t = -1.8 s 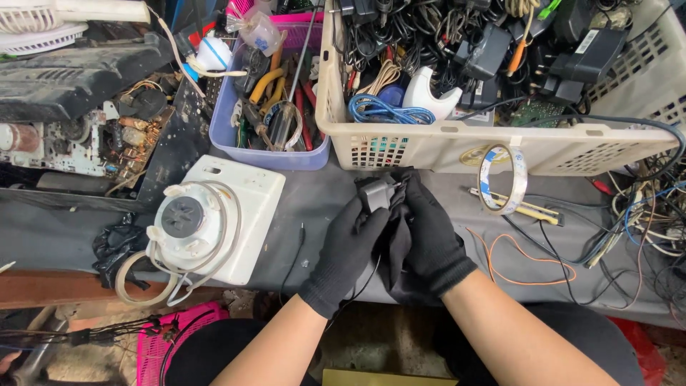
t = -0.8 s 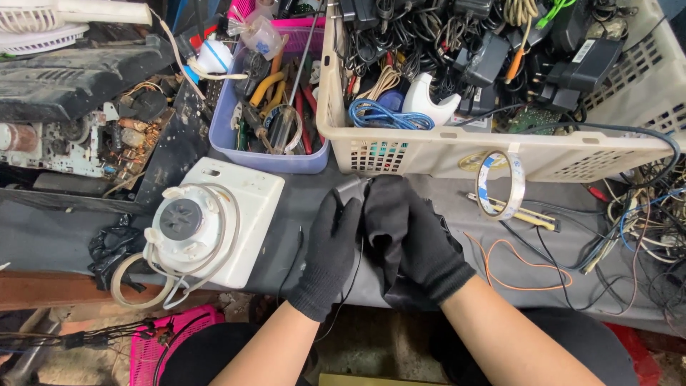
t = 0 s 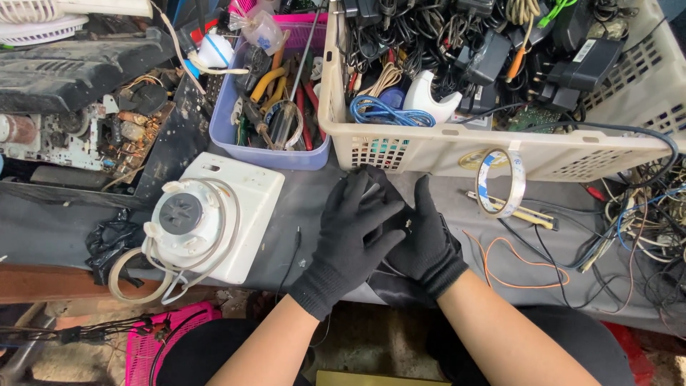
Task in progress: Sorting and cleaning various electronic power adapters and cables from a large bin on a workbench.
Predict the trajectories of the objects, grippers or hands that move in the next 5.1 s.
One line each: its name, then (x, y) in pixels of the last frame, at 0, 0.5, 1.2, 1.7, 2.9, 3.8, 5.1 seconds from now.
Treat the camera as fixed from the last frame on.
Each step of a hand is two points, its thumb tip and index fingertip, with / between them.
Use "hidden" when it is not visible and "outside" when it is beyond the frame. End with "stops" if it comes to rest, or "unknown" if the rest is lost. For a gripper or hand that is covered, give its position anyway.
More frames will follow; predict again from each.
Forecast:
black cleaning cloth: (394, 252) (396, 258) (397, 259) (395, 267) (390, 255) stops
left hand: (404, 233)/(403, 203) (403, 218)/(398, 215) (410, 225)/(405, 221) (395, 212)/(391, 213) (334, 206)/(323, 179) (334, 183)/(327, 190) (333, 190)/(323, 168)
right hand: (425, 169)/(363, 167) (425, 169)/(365, 167) (425, 173)/(373, 167) (394, 181)/(371, 179) (391, 177)/(373, 177) (389, 176)/(370, 174) (377, 183)/(355, 185)

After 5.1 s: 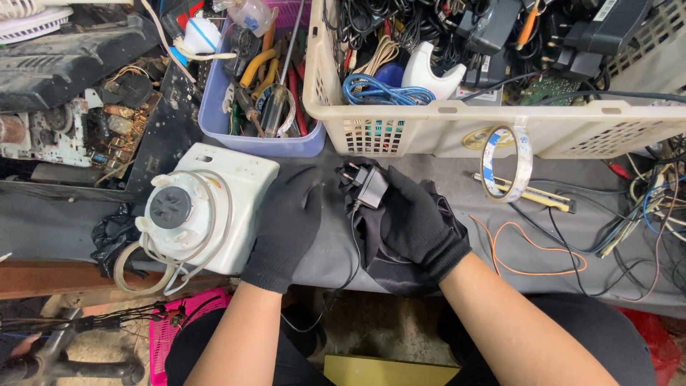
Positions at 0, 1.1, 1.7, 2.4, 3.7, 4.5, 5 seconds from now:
black power adapter with thin cable: (371, 188) (337, 170) (324, 172) (308, 146) (343, 176) (334, 172) (341, 180)
black cleaning cloth: (381, 244) (390, 206) (384, 227) (373, 198) (375, 227) (377, 216) (376, 220)
left hand: (325, 180)/(314, 156) (361, 174)/(337, 141) (371, 166)/(347, 138) (351, 143)/(321, 99) (318, 157)/(341, 145) (316, 151)/(347, 155) (319, 153)/(350, 167)
right hand: (369, 171)/(345, 174) (384, 189)/(372, 145) (368, 204)/(364, 207) (385, 170)/(406, 175) (352, 170)/(338, 164) (342, 167)/(341, 155) (349, 168)/(348, 166)

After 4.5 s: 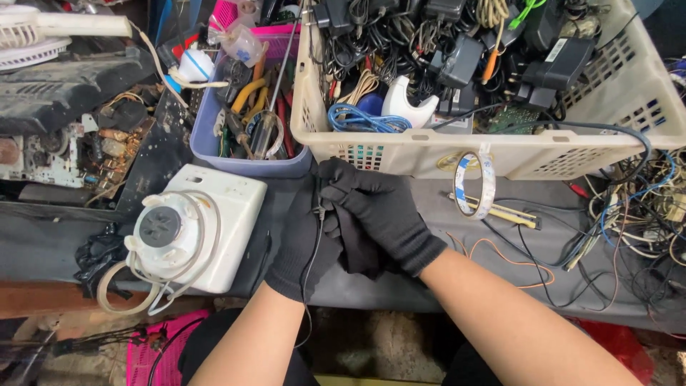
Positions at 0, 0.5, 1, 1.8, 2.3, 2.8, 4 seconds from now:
black power adapter with thin cable: (319, 195) (326, 202) (319, 181) (345, 205) (362, 191) (356, 185) (359, 203)
black cleaning cloth: (359, 236) (358, 240) (358, 211) (356, 235) (390, 229) (392, 208) (364, 251)
left hand: (302, 175)/(331, 179) (305, 177)/(335, 191) (299, 173)/(327, 198) (341, 190)/(333, 174) (380, 203)/(356, 197) (353, 199)/(356, 183) (363, 207)/(361, 202)
right hand: (326, 191)/(326, 179) (333, 192)/(332, 189) (359, 173)/(355, 187) (330, 190)/(339, 176) (377, 162)/(366, 167) (426, 144)/(394, 139) (323, 209)/(329, 182)

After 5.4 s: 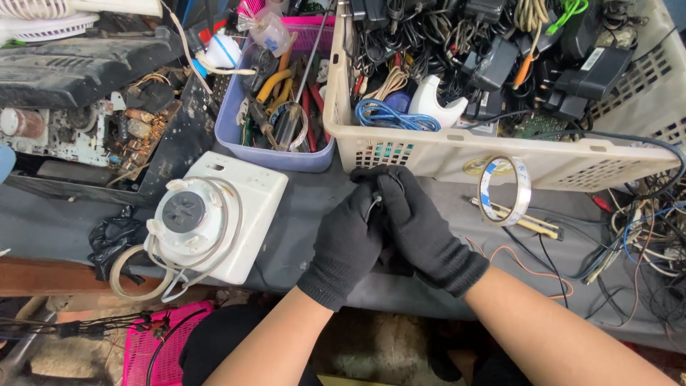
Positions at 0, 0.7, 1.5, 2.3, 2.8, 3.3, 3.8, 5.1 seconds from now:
black power adapter with thin cable: (377, 195) (383, 195) (397, 197) (373, 207) (366, 218) (361, 212) (365, 213) (370, 199)
black cleaning cloth: (389, 241) (389, 233) (409, 217) (389, 234) (390, 240) (400, 245) (395, 241) (403, 234)
left hand: (387, 208)/(382, 184) (380, 215)/(380, 194) (399, 205)/(388, 192) (395, 216)/(391, 179) (397, 244)/(366, 186) (379, 232)/(376, 190) (386, 228)/(369, 193) (395, 211)/(372, 185)
right hand: (369, 172)/(370, 163) (378, 168)/(382, 164) (402, 176)/(412, 173) (370, 192)/(381, 179) (368, 197)/(370, 195) (373, 206)/(371, 202) (365, 213)/(367, 198) (407, 166)/(375, 183)

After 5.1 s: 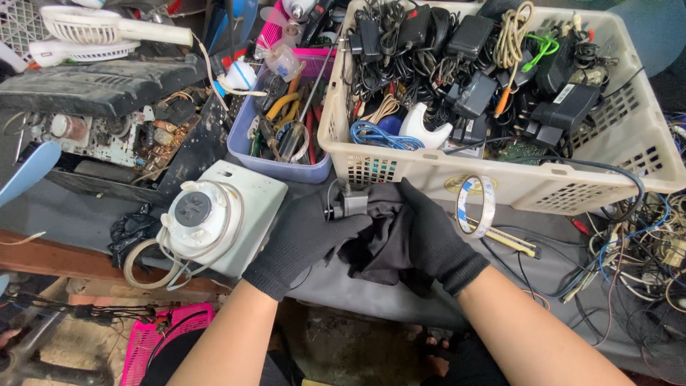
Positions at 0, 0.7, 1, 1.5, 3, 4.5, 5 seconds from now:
black power adapter with thin cable: (354, 204) (370, 206) (359, 209) (361, 212) (366, 205) (369, 212) (374, 233)
black cleaning cloth: (384, 238) (385, 229) (382, 228) (377, 249) (379, 247) (384, 253) (388, 258)
left hand: (374, 215)/(357, 192) (375, 209)/(371, 191) (363, 221)/(358, 204) (366, 223)/(360, 215) (375, 217)/(375, 213) (382, 228)/(378, 218) (382, 241)/(382, 226)
right hand: (390, 178)/(363, 192) (400, 180)/(369, 187) (397, 183)/(363, 188) (360, 210)/(358, 197) (364, 206)/(365, 198) (375, 209)/(370, 218) (383, 225)/(388, 235)

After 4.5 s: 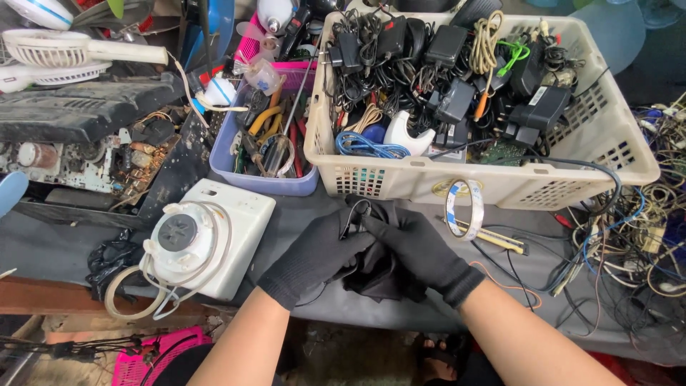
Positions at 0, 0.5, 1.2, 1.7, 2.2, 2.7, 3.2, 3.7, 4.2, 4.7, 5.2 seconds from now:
black power adapter with thin cable: (359, 222) (365, 241) (377, 244) (381, 251) (346, 243) (343, 226) (351, 224) (363, 230) (374, 236) (385, 265) hidden
black cleaning cloth: (377, 263) (380, 266) (378, 265) (387, 270) (384, 258) (367, 251) (374, 260) (388, 255) (398, 264) (400, 254) (380, 245)
left hand: (373, 237)/(368, 227) (374, 250)/(372, 234) (374, 241)/(366, 233) (394, 267)/(386, 237) (372, 243)/(351, 225) (343, 217)/(344, 216) (355, 215)/(352, 227) (381, 229)/(371, 235) (391, 241)/(377, 238) (400, 269)/(385, 267) (358, 246)/(355, 241)
right hand: (364, 219)/(361, 228) (373, 234)/(379, 242) (390, 227)/(389, 241) (390, 230)/(388, 234) (412, 226)/(397, 229) (392, 239)/(370, 231) (370, 228)/(359, 222) (376, 233)/(368, 235) (386, 210)/(375, 218) (393, 204)/(391, 205) (386, 210)/(382, 211)

